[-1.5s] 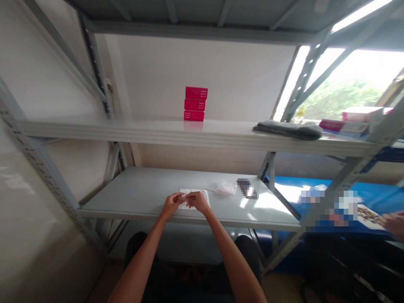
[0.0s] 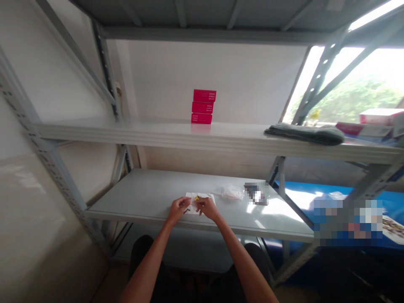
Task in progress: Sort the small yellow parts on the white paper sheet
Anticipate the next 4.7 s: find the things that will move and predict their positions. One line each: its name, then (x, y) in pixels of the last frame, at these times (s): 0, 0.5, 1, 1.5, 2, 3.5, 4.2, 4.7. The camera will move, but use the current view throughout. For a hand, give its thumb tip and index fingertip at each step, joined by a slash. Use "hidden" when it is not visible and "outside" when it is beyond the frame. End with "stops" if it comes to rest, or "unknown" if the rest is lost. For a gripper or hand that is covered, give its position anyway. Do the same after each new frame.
right hand: (194, 205)/(192, 209) (203, 203)/(199, 204) (196, 204)/(194, 204) (193, 203)/(192, 205) (190, 206)/(187, 205) (195, 204)/(193, 205) (203, 204)/(199, 202) (200, 205)/(196, 205)

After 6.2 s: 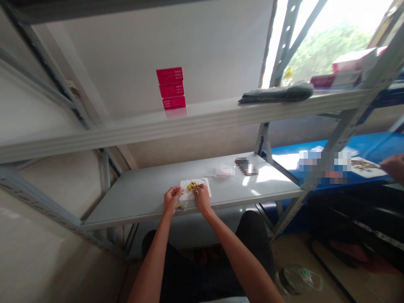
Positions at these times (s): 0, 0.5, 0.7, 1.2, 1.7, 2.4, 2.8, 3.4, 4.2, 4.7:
small clear zip bag: (181, 200) (183, 203) (182, 201) (193, 207) (194, 223) (185, 202) stops
right hand: (196, 191)/(192, 192) (188, 192)/(187, 195) (188, 193)/(186, 194) (188, 204)/(190, 205) (189, 210)/(188, 210) (187, 192)/(188, 195) (187, 192)/(189, 196) (188, 191)/(189, 195) (189, 191)/(191, 195) (191, 190)/(191, 195)

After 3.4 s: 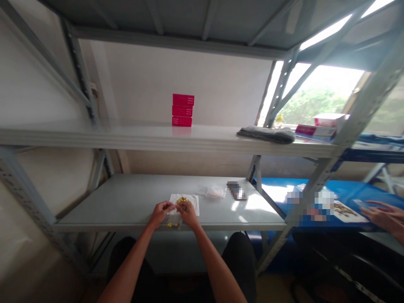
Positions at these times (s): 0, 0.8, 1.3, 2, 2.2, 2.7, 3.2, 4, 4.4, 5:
small clear zip bag: (174, 218) (173, 219) (172, 219) (172, 218) (172, 218) (146, 200) (152, 204) (148, 201) stops
small clear zip bag: hidden hidden hidden hidden hidden hidden (216, 191) (191, 203) (176, 207) (180, 208)
left hand: (175, 205)/(175, 207) (176, 206)/(175, 208) (175, 206)/(175, 207) (175, 207)/(175, 207) (174, 205)/(175, 207) (148, 189)/(147, 190) (157, 204)/(158, 200) (168, 202)/(169, 207) (168, 205)/(169, 203) (176, 202)/(177, 198)
right hand: (177, 205)/(177, 209) (178, 205)/(179, 210) (180, 204)/(179, 210) (178, 205)/(177, 211) (178, 204)/(177, 211) (206, 196)/(204, 197) (222, 191)/(219, 190) (195, 201)/(192, 201) (188, 206)/(185, 206) (191, 206)/(187, 205)

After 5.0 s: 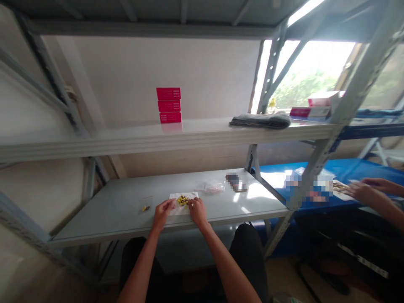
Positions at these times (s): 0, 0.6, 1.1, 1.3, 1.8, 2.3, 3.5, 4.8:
left hand: (175, 202)/(176, 198) (179, 207)/(180, 204) (176, 203)/(175, 200) (175, 203)/(174, 200) (182, 207)/(181, 204) stops
right hand: (191, 204)/(187, 204) (182, 208)/(179, 210) (192, 202)/(189, 203) (191, 204)/(188, 202) (184, 207)/(182, 206) (182, 208)/(181, 211) (188, 203)/(186, 204) (184, 206)/(183, 207)

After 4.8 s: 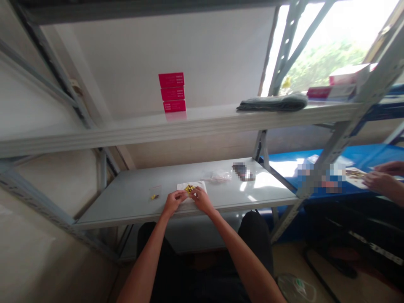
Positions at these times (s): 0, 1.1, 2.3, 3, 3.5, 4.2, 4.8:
small clear zip bag: (186, 201) (183, 200) (179, 196) (184, 199) (178, 198) (177, 198) (183, 201)
left hand: (188, 196)/(187, 193) (185, 194)/(185, 191) (180, 191)/(180, 188) (185, 194)/(184, 190) (177, 189)/(175, 185) (179, 190)/(177, 187) (184, 193)/(184, 191)

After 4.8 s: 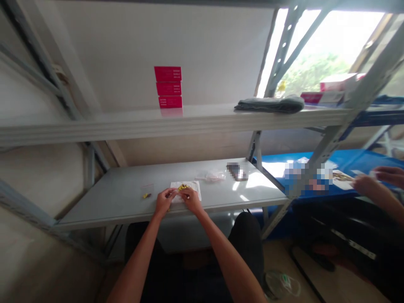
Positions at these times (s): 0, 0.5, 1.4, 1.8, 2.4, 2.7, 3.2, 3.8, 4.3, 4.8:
left hand: (177, 192)/(176, 190) (170, 187)/(168, 185) (171, 189)/(171, 188) (170, 188)/(169, 188) (166, 186)/(164, 187) (175, 190)/(175, 189) stops
right hand: (180, 194)/(176, 195) (184, 194)/(181, 193) (182, 195)/(179, 196) (187, 194)/(185, 195) (189, 195)/(186, 196) (185, 189)/(182, 190) (177, 195)/(176, 196) (196, 189)/(192, 190) stops

